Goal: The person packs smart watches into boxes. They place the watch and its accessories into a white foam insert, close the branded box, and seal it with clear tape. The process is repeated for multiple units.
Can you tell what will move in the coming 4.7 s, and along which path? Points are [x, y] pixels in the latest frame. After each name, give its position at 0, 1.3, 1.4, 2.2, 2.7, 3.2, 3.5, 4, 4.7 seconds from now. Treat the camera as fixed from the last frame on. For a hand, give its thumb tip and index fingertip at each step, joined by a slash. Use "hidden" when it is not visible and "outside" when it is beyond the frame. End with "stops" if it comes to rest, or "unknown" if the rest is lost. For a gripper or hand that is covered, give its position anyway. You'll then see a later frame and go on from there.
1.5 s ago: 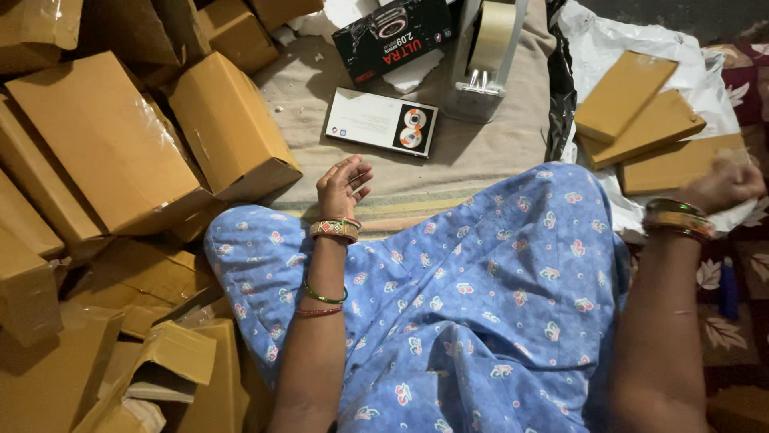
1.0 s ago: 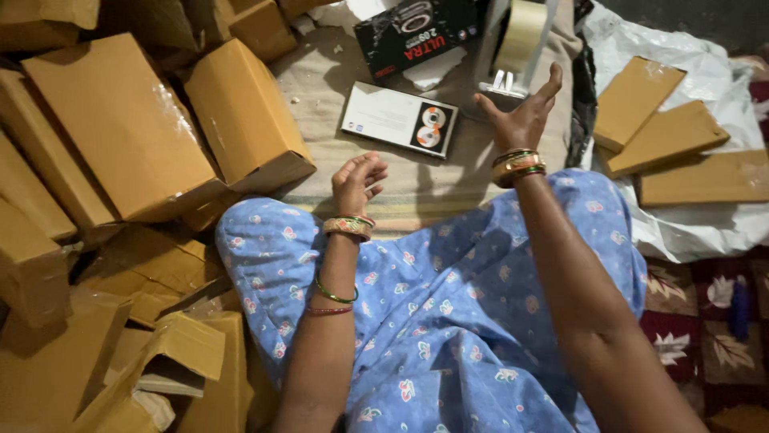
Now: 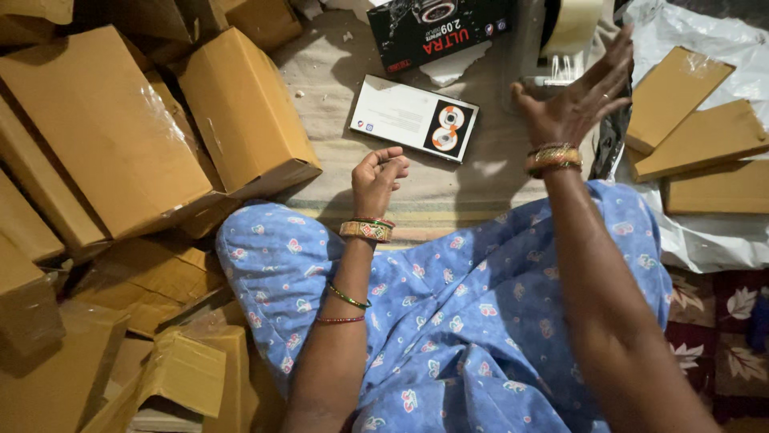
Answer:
black ULTRA smart watch box lid: [413, 120] [410, 156] [413, 158] [487, 146] [525, 155] stops
white box base with insert tray: [413, 119] [393, 159] [395, 160] [387, 136] [414, 110] [333, 127] [362, 178] [379, 174] [384, 174]
smart watch body: hidden hidden hidden [352, 97] [459, 138] [458, 159] [421, 148] [443, 148] [488, 169]
white charging cable: hidden hidden hidden [391, 163] [413, 182] [452, 215] stops
left hand: [401, 158]/[399, 152] [386, 156]/[388, 143] [387, 155]/[389, 146] [376, 150]/[365, 136] [395, 154]/[387, 127] [327, 158]/[313, 146] [338, 188]/[334, 181] [355, 179]/[358, 166] [360, 175]/[364, 167]
right hand: [520, 88]/[624, 35] [418, 206]/[435, 154] [420, 203]/[436, 155] [463, 164]/[494, 127] [456, 168]/[472, 140] [449, 172]/[455, 140] [421, 177]/[410, 145] [455, 145]/[456, 132] [565, 127]/[470, 108]

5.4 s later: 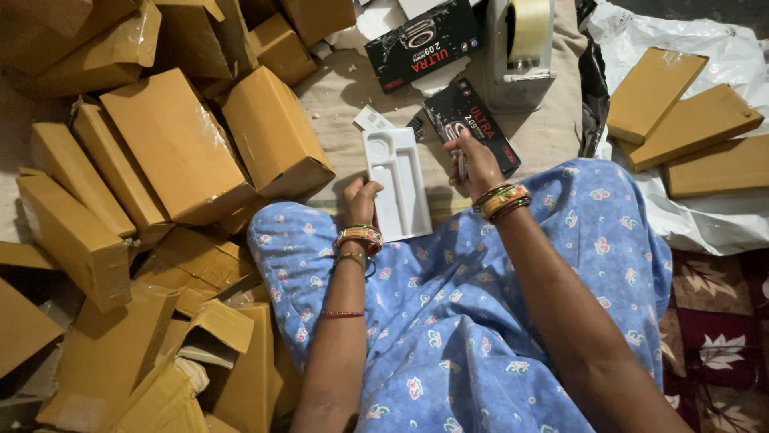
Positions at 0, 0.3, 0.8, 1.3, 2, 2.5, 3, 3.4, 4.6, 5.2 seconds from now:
white box base with insert tray: [398, 184] [407, 190] [421, 192] [419, 192] [366, 170] [383, 181] [391, 178] [410, 177] [384, 171] [389, 173]
smart watch body: [460, 164] [446, 168] [410, 150] [399, 154] [329, 148] [349, 153] [359, 149] [385, 141] [352, 142] [359, 143]
black ribbed watch strap: [416, 125] [416, 125] [416, 125] [416, 125] [416, 125] [416, 125] [439, 140] [424, 165] [400, 175] [404, 178]
left hand: [378, 186]/[379, 186] [392, 197]/[390, 189] [408, 201]/[408, 178] [407, 201]/[408, 179] [356, 188]/[349, 183] [366, 188]/[365, 182] [373, 186]/[371, 180] [389, 174]/[393, 168] [355, 166]/[364, 161] [361, 166]/[368, 159]
right hand: [466, 131]/[449, 148] [446, 159]/[444, 152] [417, 157]/[425, 146] [406, 166]/[419, 152] [425, 166]/[423, 142] [406, 174]/[396, 153] [446, 113]/[454, 113] [431, 148]/[437, 155] [437, 171]/[434, 146] [433, 153]/[438, 143]

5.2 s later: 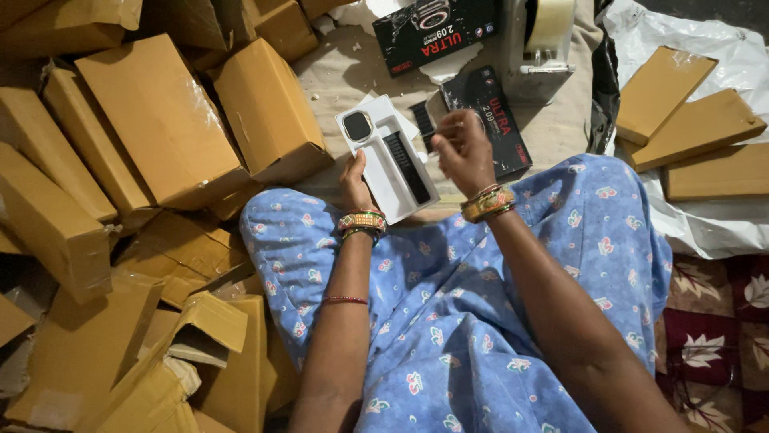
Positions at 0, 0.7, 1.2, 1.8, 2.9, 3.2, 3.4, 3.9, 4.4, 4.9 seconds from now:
black ULTRA smart watch box lid: [490, 118] [490, 118] [490, 118] [490, 118] [490, 118] [490, 118] [490, 118] [488, 114] [398, 157] [396, 162]
white box base with insert tray: [387, 160] [369, 152] [373, 156] [378, 157] [384, 159] [404, 164] [409, 174] [406, 171] [392, 193] [381, 182]
smart watch body: [357, 126] [333, 120] [339, 124] [345, 124] [351, 129] [375, 129] [381, 136] [372, 139] hidden hidden
black ribbed watch strap: [406, 167] [401, 173] [405, 178] [410, 182] [409, 180] [430, 195] [440, 210] [435, 202] hidden hidden
black watch strap with buckle: [424, 125] [384, 145] [387, 149] [390, 148] [395, 152] [412, 157] hidden hidden hidden hidden
white charging cable: [422, 156] [422, 156] [432, 127] [399, 139] [376, 176] [399, 184] [412, 206] [410, 208] hidden hidden
white paper leaflet: [404, 123] [404, 123] [404, 123] [404, 123] [432, 98] [426, 142] [412, 166] [407, 161] hidden hidden
left hand: [358, 151]/[366, 144] [339, 150]/[347, 141] [342, 152]/[352, 142] [347, 151]/[357, 143] [348, 150]/[359, 143] [368, 147]/[383, 145] [379, 156]/[396, 153] [370, 155]/[389, 148] [363, 157]/[378, 149] [366, 148]/[386, 147]
right hand: [436, 142]/[443, 132] [428, 158]/[431, 135] [442, 135]/[444, 130] [408, 158]/[410, 146] [447, 120]/[446, 120] [448, 167]/[456, 160] [430, 183]/[439, 178] [476, 166]/[517, 121] [408, 215]/[428, 156] [402, 234]/[416, 162]

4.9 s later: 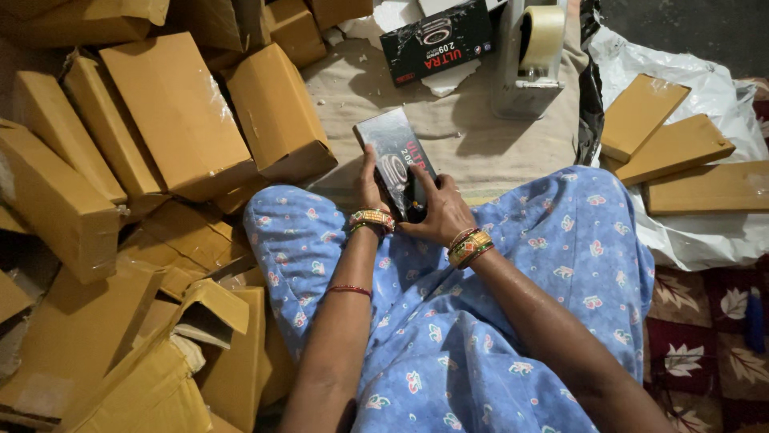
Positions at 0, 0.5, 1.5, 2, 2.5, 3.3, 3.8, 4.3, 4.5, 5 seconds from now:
black ULTRA smart watch box lid: [395, 162] [398, 154] [461, 102] [460, 106] [512, 74] [509, 67] [495, 78] [505, 76] [486, 74] [411, 89]
slim brown cardboard box: hidden hidden hidden hidden outside [444, 95] [424, 133] [423, 130] [426, 130] [414, 130]
left hand: [367, 149]/[386, 150] [363, 143]/[373, 137] [298, 31]/[272, 1] unknown
right hand: [400, 229]/[415, 162] [433, 173]/[436, 169] [493, 113]/[490, 108] [492, 117]/[488, 112] [559, 100]/[544, 81] [571, 88]/[528, 63] [547, 88]/[546, 77] [538, 86]/[552, 41] [514, 74]/[519, 30] [416, 90]/[417, 65]

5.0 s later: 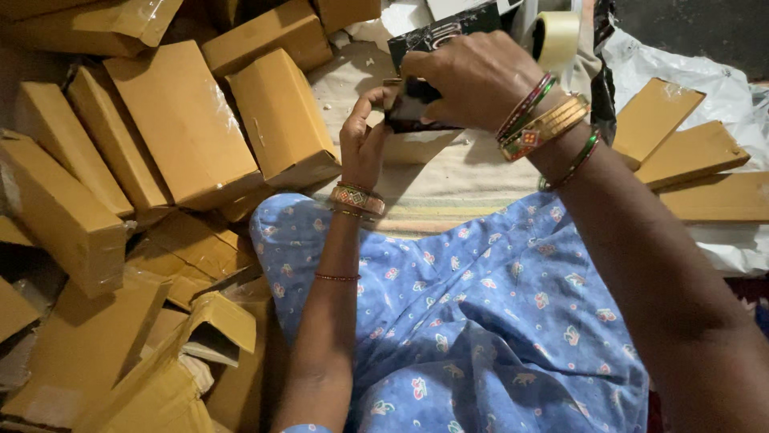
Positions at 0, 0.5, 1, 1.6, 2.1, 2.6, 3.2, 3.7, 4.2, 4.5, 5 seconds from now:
black ULTRA smart watch box lid: [416, 103] [404, 112] [401, 119] [401, 118] [401, 117] [408, 120] [405, 125] [408, 124] hidden hidden hidden
slim brown cardboard box: [417, 142] [404, 125] [398, 127] [400, 130] [400, 123] [395, 123] [396, 127] [396, 129] [395, 131] [396, 131] [403, 126]
left hand: [387, 125]/[391, 97] [353, 113]/[345, 82] [375, 119]/[370, 88] [380, 118]/[383, 111] [397, 120]/[374, 99] [390, 109]/[381, 111] [393, 110]/[386, 103] [394, 111]/[387, 106] [375, 130]/[363, 101] [384, 130]/[376, 101] [388, 130]/[388, 108]
right hand: [421, 105]/[422, 79] [444, 105]/[454, 68] [424, 111]/[417, 87] [422, 117]/[416, 100] [421, 114]/[420, 79] [417, 95]/[415, 88] [408, 101]/[415, 100] [407, 100]/[410, 98] [417, 120]/[415, 103] [417, 124]/[414, 111] [421, 120]/[417, 107]

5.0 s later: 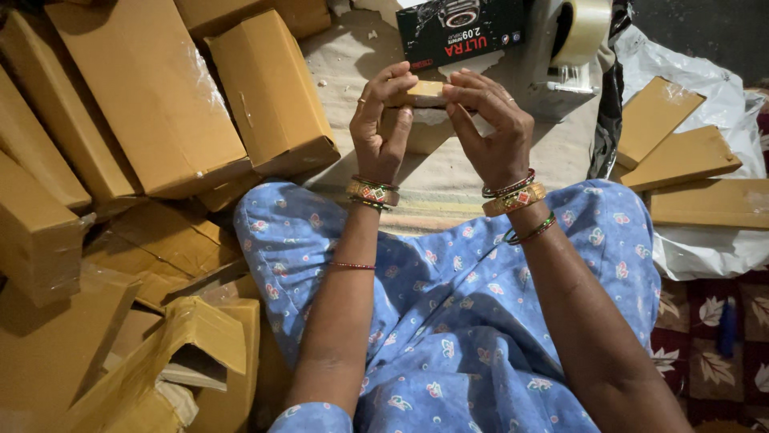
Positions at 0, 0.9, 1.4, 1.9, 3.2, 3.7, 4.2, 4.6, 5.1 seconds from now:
slim brown cardboard box: [425, 109] [417, 110] [428, 111] [428, 115] hidden [433, 112] [431, 109] [427, 106] [443, 106]
strip of clear tape: hidden hidden hidden hidden hidden [562, 114] [431, 115] [435, 100] [457, 95]
left hand: [405, 112]/[411, 85] [425, 102]/[410, 102] stops
right hand: [449, 105]/[447, 89] [444, 139]/[439, 110] [570, 76]/[598, 77] [598, 75]/[591, 76] [566, 97]/[566, 108] [550, 117]/[553, 115] [443, 119]/[444, 107] [430, 109]/[451, 71] [433, 112]/[471, 42]

